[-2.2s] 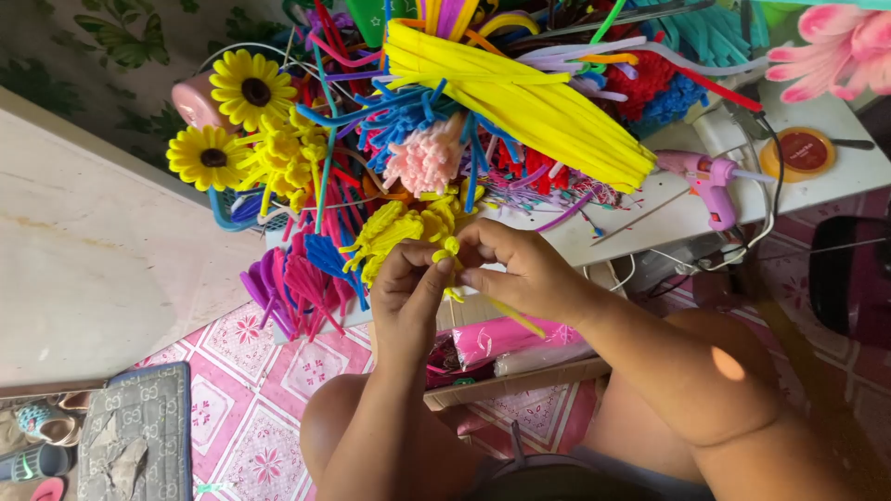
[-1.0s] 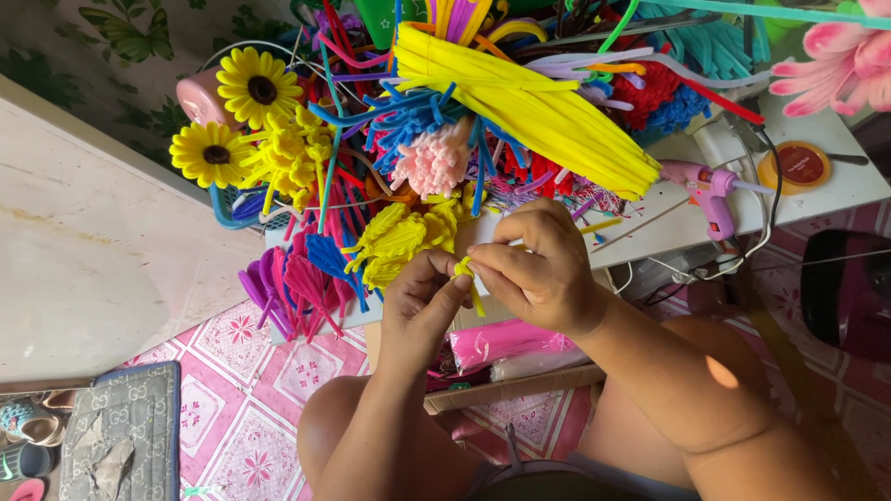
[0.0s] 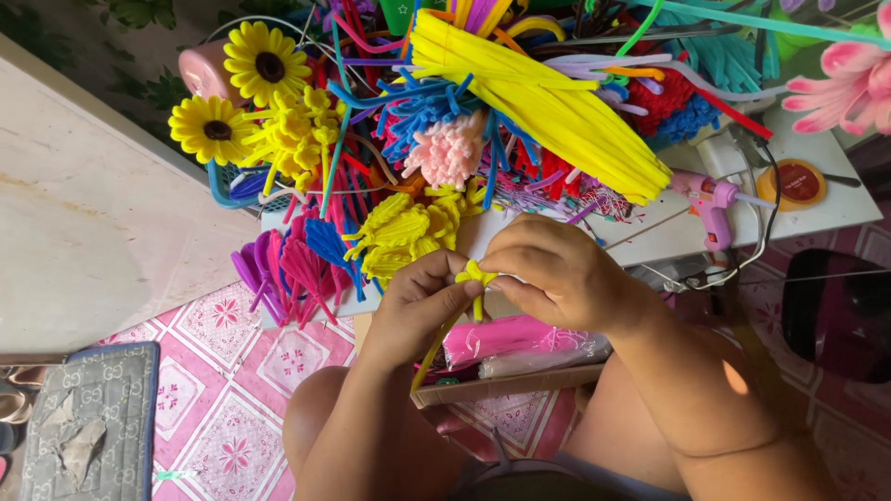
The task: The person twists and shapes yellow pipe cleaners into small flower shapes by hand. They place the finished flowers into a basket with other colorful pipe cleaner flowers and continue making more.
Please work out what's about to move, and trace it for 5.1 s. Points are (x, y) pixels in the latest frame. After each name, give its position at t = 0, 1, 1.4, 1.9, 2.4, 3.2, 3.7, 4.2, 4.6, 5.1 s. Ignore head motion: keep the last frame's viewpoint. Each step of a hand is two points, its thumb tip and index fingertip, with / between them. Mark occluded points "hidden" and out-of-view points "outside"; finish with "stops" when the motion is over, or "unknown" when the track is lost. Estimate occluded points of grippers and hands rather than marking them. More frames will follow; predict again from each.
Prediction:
left hand: (484, 285)/(483, 283) (490, 290)/(491, 286) (478, 291)/(477, 287) (473, 273)/(471, 271) (475, 279)/(475, 279) (474, 271)/(476, 272) (473, 285)/(478, 287) (470, 272)/(476, 274) (483, 274)/(486, 266) (461, 283)/(460, 276)
right hand: (493, 276)/(482, 269) (493, 276)/(494, 279) (493, 267)/(500, 278) (489, 278)/(471, 263) (484, 259)/(488, 258) (486, 257)/(477, 250) (479, 277)/(474, 279) (475, 275)/(472, 263) (491, 264)/(504, 280) (473, 263)/(469, 266)

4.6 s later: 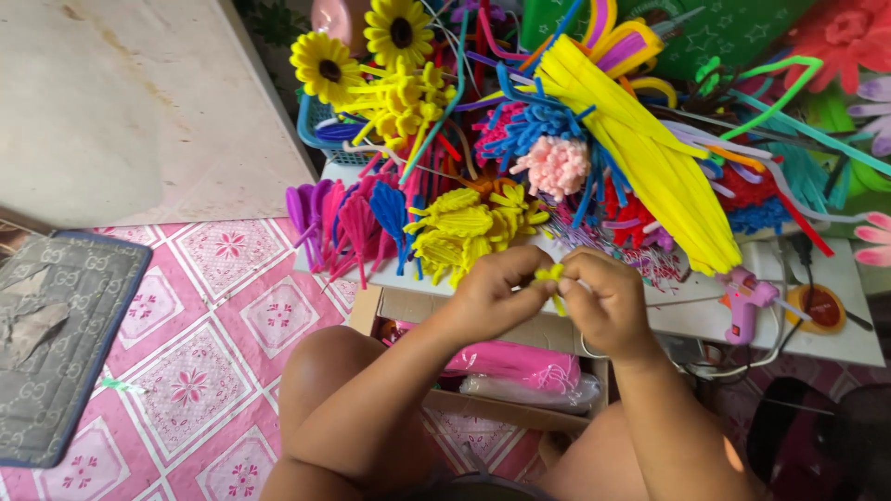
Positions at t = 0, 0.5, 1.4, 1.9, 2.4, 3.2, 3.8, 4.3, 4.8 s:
small yellow pipe cleaner flower: (550, 276) (535, 279) (483, 298) (510, 288) (495, 314) (520, 325) (524, 314) (516, 279) (506, 269)
left hand: (550, 285)/(555, 279) (536, 284)/(537, 278) (478, 305)/(479, 303) (496, 298)/(496, 298) (500, 327)/(502, 315) (506, 328)/(513, 321) (513, 317)/(516, 311) (519, 284)/(513, 298) (519, 296)/(515, 278)
right hand: (561, 278)/(564, 296) (553, 270)/(544, 272) (490, 282)/(496, 281) (530, 277)/(528, 276) (513, 312)/(489, 302) (541, 312)/(542, 322) (542, 304)/(546, 316) (527, 283)/(510, 273) (526, 270)/(516, 267)

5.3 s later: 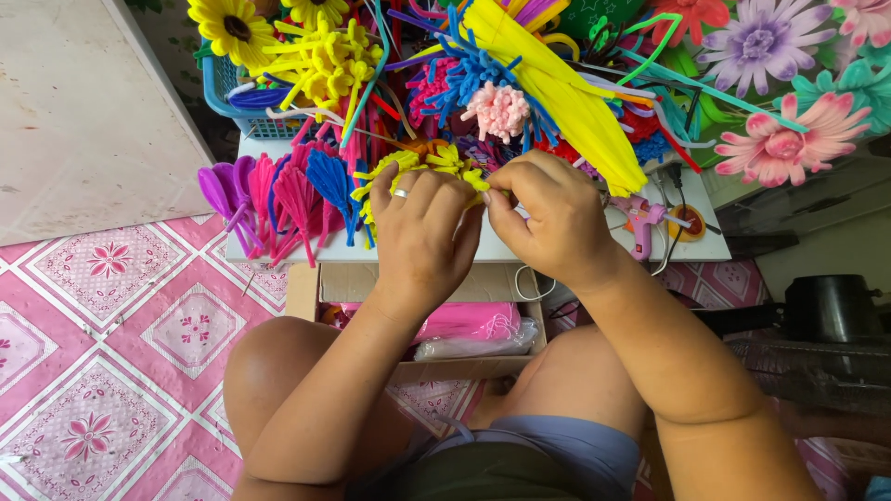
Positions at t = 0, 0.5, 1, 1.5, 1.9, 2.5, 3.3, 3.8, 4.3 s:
left hand: (475, 198)/(472, 197) (471, 193)/(485, 204) (474, 201)/(474, 198) (479, 223)/(474, 218) (481, 209)/(469, 213) (478, 201)/(477, 196) (474, 207)/(469, 211) (470, 203)/(484, 221) (484, 204)/(476, 198)
right hand: (493, 181)/(493, 186) (490, 201)/(484, 199) (493, 183)/(493, 188) (485, 200)/(488, 202) (488, 191)/(488, 190) (496, 183)/(499, 187) (489, 191)/(489, 195) (497, 194)/(496, 191) (498, 187)/(497, 186)

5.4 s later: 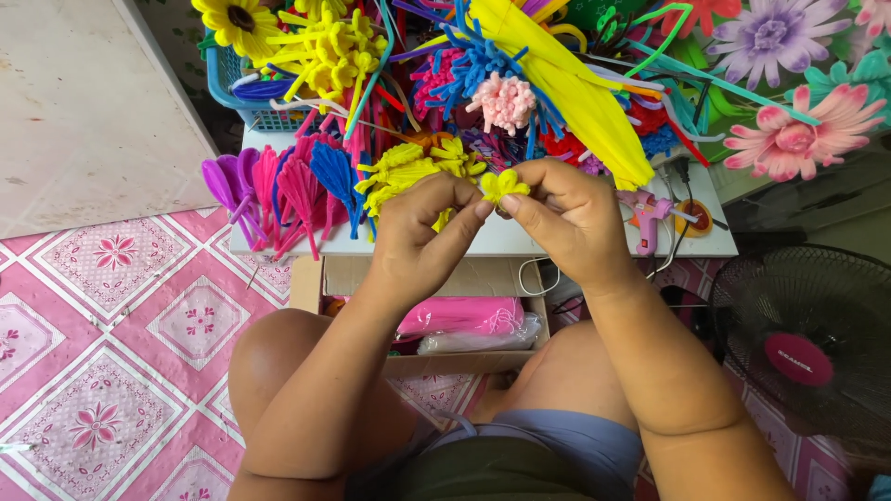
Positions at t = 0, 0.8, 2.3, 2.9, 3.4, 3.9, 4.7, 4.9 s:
small yellow pipe cleaner flower: (503, 186) (489, 183) (502, 198) (494, 205) (491, 202) (489, 194) (486, 193) (482, 188)
left hand: (486, 201)/(482, 215) (470, 184)/(476, 201) (507, 208)/(504, 195) (494, 214)/(493, 210) (492, 210)/(494, 203) (491, 199)/(496, 187) (482, 202)/(484, 196) (480, 197)/(484, 191)
right hand: (507, 195)/(501, 193) (519, 185)/(510, 192) (519, 199)/(519, 197) (510, 202)/(508, 193) (504, 194)/(506, 198) (506, 190)/(507, 191) (502, 187)/(511, 199) (500, 184)/(506, 200)

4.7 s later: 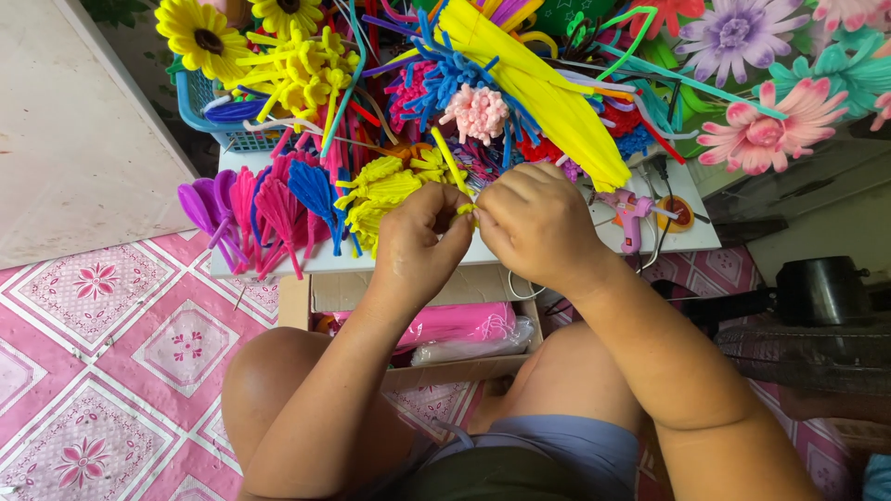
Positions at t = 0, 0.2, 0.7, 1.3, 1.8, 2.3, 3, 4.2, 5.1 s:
small yellow pipe cleaner flower: (465, 207) (461, 203) (463, 211) (473, 211) (476, 220) (480, 224) (497, 229) (492, 247) (278, 49)
left hand: (463, 216)/(464, 209) (460, 211)/(463, 205) (467, 216)/(466, 213) (470, 212)/(465, 194) (481, 225)/(487, 207) (483, 225)/(486, 211) (487, 230)/(486, 222) (490, 250)/(494, 241) (280, 13)/(271, 26)
right hand: (480, 201)/(490, 212) (478, 198)/(485, 213) (476, 201)/(476, 206) (494, 209)/(478, 208) (494, 207)/(488, 199) (501, 217)/(491, 204) (504, 226)/(491, 223) (501, 240)/(502, 251) (551, 214)/(543, 227)

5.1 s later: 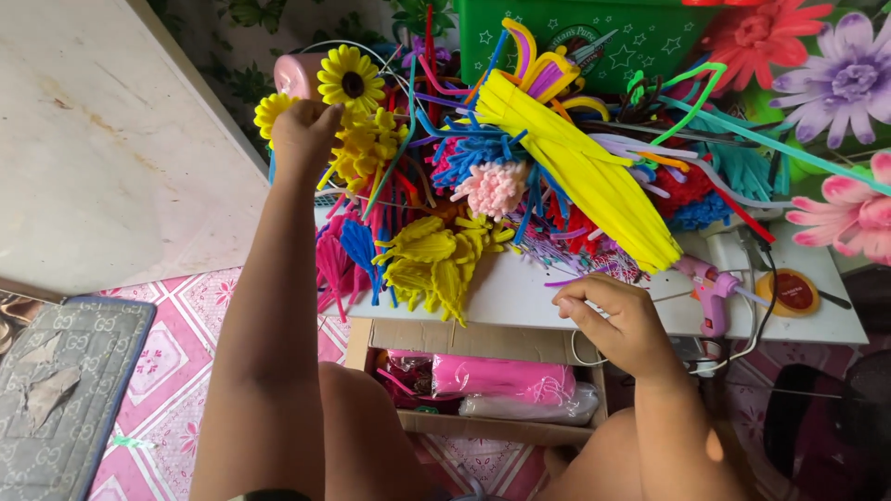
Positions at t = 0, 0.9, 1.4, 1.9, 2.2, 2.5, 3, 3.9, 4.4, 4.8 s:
long yellow pipe cleaner: hidden hidden hidden (636, 339) (631, 264) (628, 245) (660, 309) (555, 291) (572, 317) (540, 297)
left hand: (339, 105)/(335, 113) (531, 296)/(521, 298) (524, 282)/(516, 286) (519, 307)/(536, 277) (521, 306)/(527, 284) (500, 276)/(525, 267) (540, 297)/(546, 285) (535, 311)/(541, 301) (533, 306)/(529, 303) (527, 303)/(523, 306)
right hand: (565, 297)/(558, 309) (609, 170)/(604, 151) (618, 146)/(621, 141) (777, 386)/(767, 375) (752, 307)/(746, 300) (726, 285)/(725, 281) (558, 299)/(551, 278) (558, 286)/(563, 283) (548, 293)/(539, 289) (552, 297)/(540, 288)

